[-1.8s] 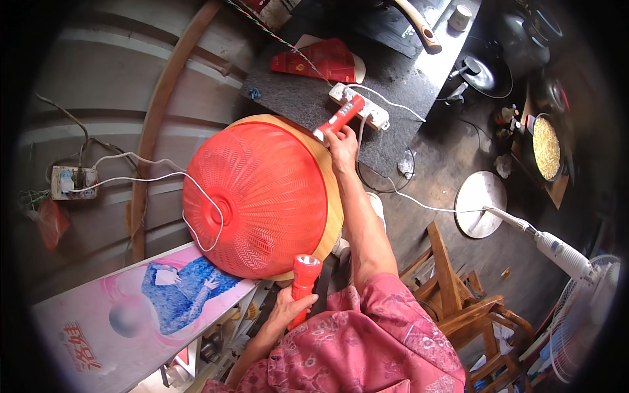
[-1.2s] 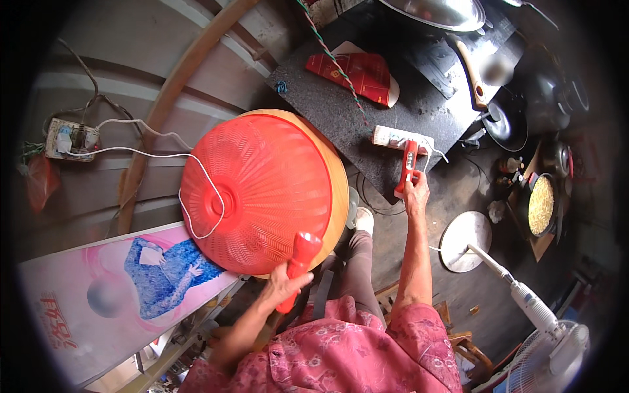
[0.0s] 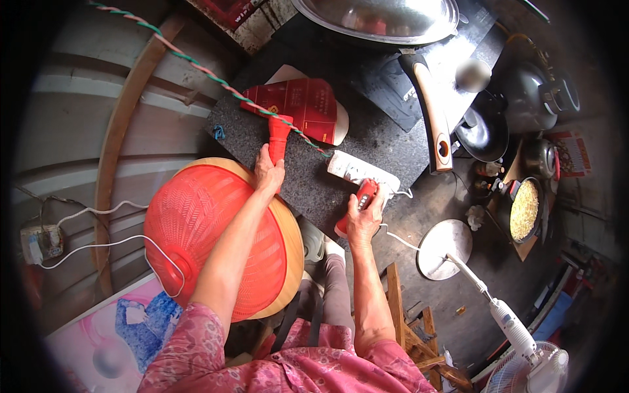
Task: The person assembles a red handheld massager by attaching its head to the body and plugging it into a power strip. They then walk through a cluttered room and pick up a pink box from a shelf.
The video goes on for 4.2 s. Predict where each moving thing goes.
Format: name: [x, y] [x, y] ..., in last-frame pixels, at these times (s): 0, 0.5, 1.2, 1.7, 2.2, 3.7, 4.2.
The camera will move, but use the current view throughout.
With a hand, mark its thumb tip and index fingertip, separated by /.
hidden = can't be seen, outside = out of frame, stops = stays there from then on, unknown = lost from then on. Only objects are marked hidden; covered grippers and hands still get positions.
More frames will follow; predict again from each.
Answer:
small red flashlight with white rim: [358, 206] [364, 226] [363, 233] [368, 236] [380, 236] [362, 246] [359, 241]
white power strip: [364, 173] [367, 192] [359, 205] [366, 207] [379, 209] [365, 207] [366, 209]
left hand: [281, 159]/[265, 142] [332, 197]/[311, 165] [348, 216]/[341, 195] [359, 217]/[351, 195] [369, 222]/[361, 200] [352, 218]/[345, 199] [353, 219]/[345, 200]
right hand: [355, 197]/[383, 183] [365, 215]/[383, 200] [362, 221]/[380, 210] [369, 226]/[387, 212] [380, 229]/[398, 214] [383, 229]/[373, 223] [385, 223]/[378, 220]

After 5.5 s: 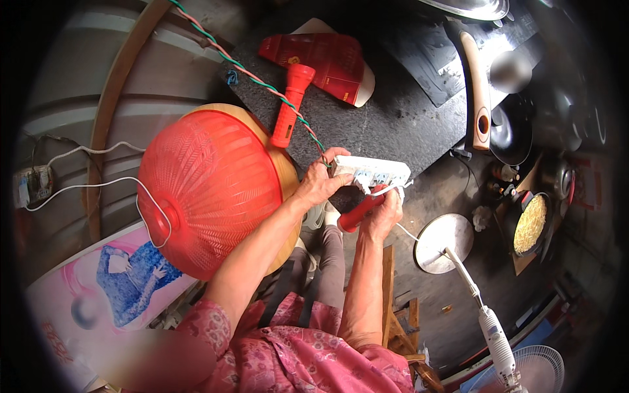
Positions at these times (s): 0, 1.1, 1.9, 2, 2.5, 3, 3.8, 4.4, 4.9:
small red flashlight with white rim: [363, 209] [367, 170] [378, 168] [377, 168] [382, 167] [388, 163] [394, 165] [389, 167] [390, 170]
white power strip: [371, 172] [366, 133] stops
left hand: [351, 177]/[347, 156] [368, 183]/[361, 165] [378, 183]/[370, 172] [377, 184]/[372, 175] [386, 184]/[373, 170] [389, 185]/[375, 163] [372, 183]/[376, 161] [384, 192]/[375, 166] [385, 192]/[378, 164]
right hand: [390, 188]/[385, 185] [375, 162]/[383, 159] [375, 156]/[385, 151] [376, 154]/[385, 150] [388, 148]/[394, 144] [394, 147]/[397, 144] [401, 142]/[403, 140] [395, 142]/[397, 139] [398, 146]/[400, 142]

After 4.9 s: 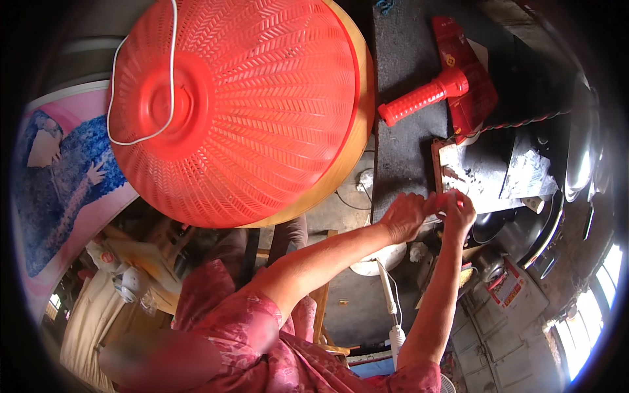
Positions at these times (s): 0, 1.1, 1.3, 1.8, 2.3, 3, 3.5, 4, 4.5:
small red flashlight with white rim: [433, 204] [436, 204] [434, 203] [439, 204] [432, 206] [405, 211] [406, 211] [406, 216] [411, 208]
white power strip: [449, 171] [449, 171] [449, 171] [449, 171] [449, 171] [432, 183] stops
left hand: [419, 219]/[430, 194] [423, 217]/[430, 198] [423, 214]/[431, 195] [423, 218]/[435, 198] [415, 218]/[427, 197] [416, 178]/[434, 159] [416, 179]/[434, 159] [415, 175]/[435, 157] [414, 174]/[436, 156]
right hand: [453, 193]/[453, 190] [453, 192]/[453, 192] [453, 192]/[453, 191] [456, 191]/[453, 191] [450, 196]/[450, 194] [428, 195]/[435, 193] [431, 199]/[436, 195] [425, 210]/[433, 205] [436, 195]/[439, 192]

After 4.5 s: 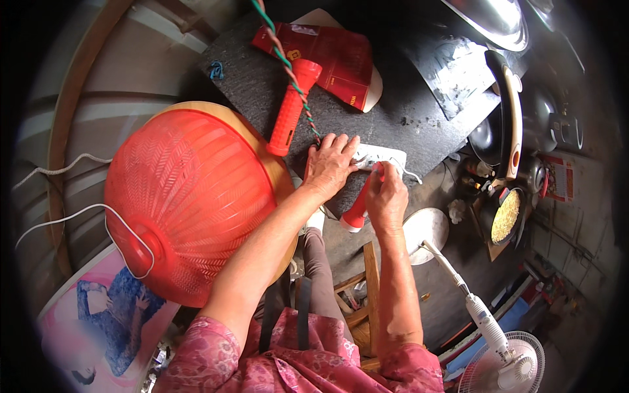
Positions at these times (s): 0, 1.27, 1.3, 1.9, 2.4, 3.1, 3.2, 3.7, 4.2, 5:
small red flashlight with white rim: [363, 200] [370, 199] [369, 200] [357, 200] [356, 210] [333, 239] [312, 253] [300, 231] [345, 191] [356, 230]
left hand: [352, 168]/[357, 138] [355, 164]/[357, 137] [354, 165]/[357, 137] [350, 167]/[354, 139] [352, 169]/[349, 138] [344, 271]/[337, 231] [345, 276]/[335, 238] [318, 252]/[317, 233] [346, 210]/[333, 192] [361, 233]/[354, 224]
right hand: [378, 171]/[382, 166] [375, 169]/[380, 166] [375, 170]/[380, 167] [373, 172]/[378, 168] [378, 185]/[380, 181] [363, 228]/[352, 218] [351, 242]/[339, 229] [406, 199]/[402, 190] [410, 159]/[411, 158] [370, 240]/[370, 217]

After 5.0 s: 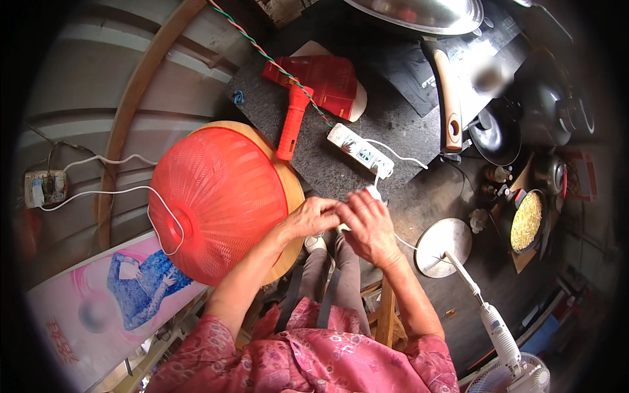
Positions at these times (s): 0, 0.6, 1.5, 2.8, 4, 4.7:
small red flashlight with white rim: [339, 216] [373, 212] [371, 197] [372, 191] [375, 189] [370, 187]
white power strip: [360, 150] [366, 155] [363, 166] [365, 159] [368, 157] [355, 155]
left hand: [344, 219]/[343, 214] [343, 161]/[356, 128] [344, 177]/[341, 150] [345, 161]/[344, 150] [349, 157]/[348, 146] [353, 173]/[346, 154]
right hand: [351, 224]/[346, 202] [361, 217]/[377, 202] [364, 199]/[388, 175] [363, 183]/[375, 152] [368, 183]/[376, 150] [357, 179]/[375, 148]

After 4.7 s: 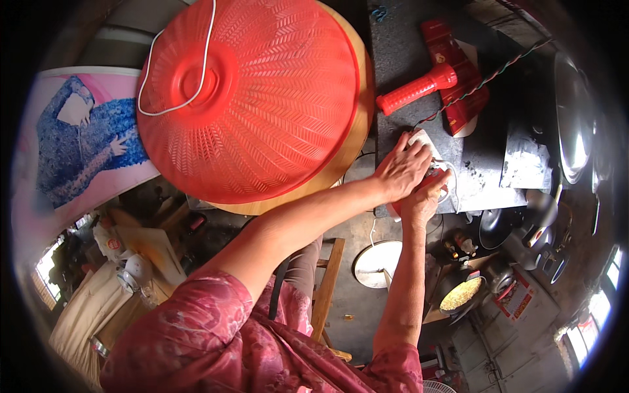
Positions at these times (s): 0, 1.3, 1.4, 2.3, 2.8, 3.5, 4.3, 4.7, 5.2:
small red flashlight with white rim: [418, 194] [437, 181] [439, 182] [427, 183] [418, 184] [431, 189] stops
large red flashlight: [417, 88] [417, 88] [417, 88] [417, 88] [417, 88] [415, 89] [390, 138] [436, 207] [456, 239]
white power strip: [430, 160] [432, 155] [432, 155] [431, 157] [429, 155] [425, 157] [445, 167] stops
left hand: [420, 173]/[428, 154] [423, 179]/[416, 173] [424, 179]/[416, 174] [425, 181]/[411, 180] [419, 175]/[400, 165] [388, 107]/[382, 87] [355, 163]/[355, 142] [390, 201]/[411, 182] [437, 234]/[446, 217]
right hand: [414, 179]/[453, 172] [434, 173]/[436, 172] [434, 172]/[435, 170] [437, 168]/[437, 169] [432, 165]/[433, 166] [430, 163]/[432, 163] [448, 219]/[461, 212] [433, 233]/[476, 226] [451, 236]/[442, 226]

